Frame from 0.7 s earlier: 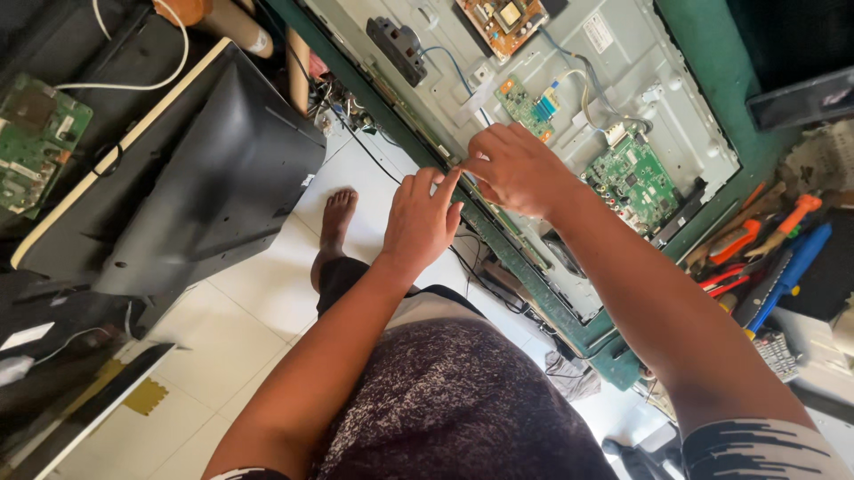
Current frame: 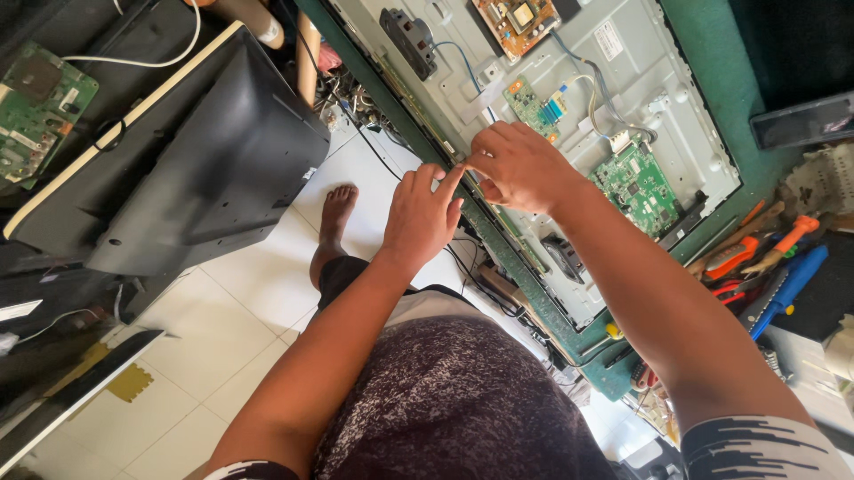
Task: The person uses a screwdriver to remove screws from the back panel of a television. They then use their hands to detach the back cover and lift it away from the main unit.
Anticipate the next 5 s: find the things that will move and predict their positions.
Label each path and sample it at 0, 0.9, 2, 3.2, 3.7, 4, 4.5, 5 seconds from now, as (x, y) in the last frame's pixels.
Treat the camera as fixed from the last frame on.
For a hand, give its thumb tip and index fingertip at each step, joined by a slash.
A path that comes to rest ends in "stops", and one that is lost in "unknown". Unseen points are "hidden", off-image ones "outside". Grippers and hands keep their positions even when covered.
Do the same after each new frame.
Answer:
long screwdriver with yellow and black handle: (602, 340) (602, 340) (602, 340) (701, 300) (699, 302) (731, 305) (760, 296) (749, 301)
left hand: (459, 207)/(462, 176) (462, 206)/(462, 175) (465, 205)/(462, 174) outside unknown
right hand: (486, 188)/(483, 175) (470, 172)/(477, 171) (530, 169)/(530, 162) (642, 327)/(645, 318) (633, 313)/(640, 320) (672, 311)/(673, 317) (682, 299)/(676, 302) (625, 279)/(622, 302)

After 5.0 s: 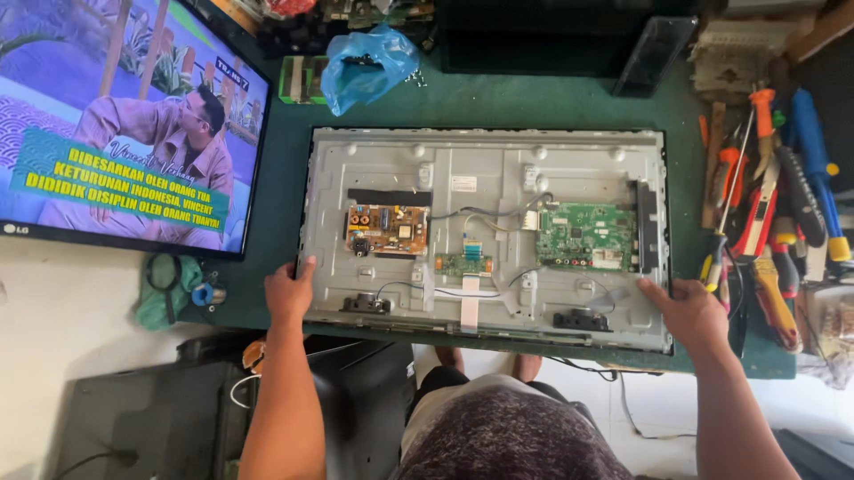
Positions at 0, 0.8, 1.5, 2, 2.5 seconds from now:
open television panel with circuit boards: (480, 233) (472, 228) (480, 231) (446, 154) (622, 95)
right hand: (644, 289)/(677, 293) (680, 281)/(682, 308) (691, 288)/(706, 290) (573, 311)/(569, 310) (615, 286)/(612, 279)

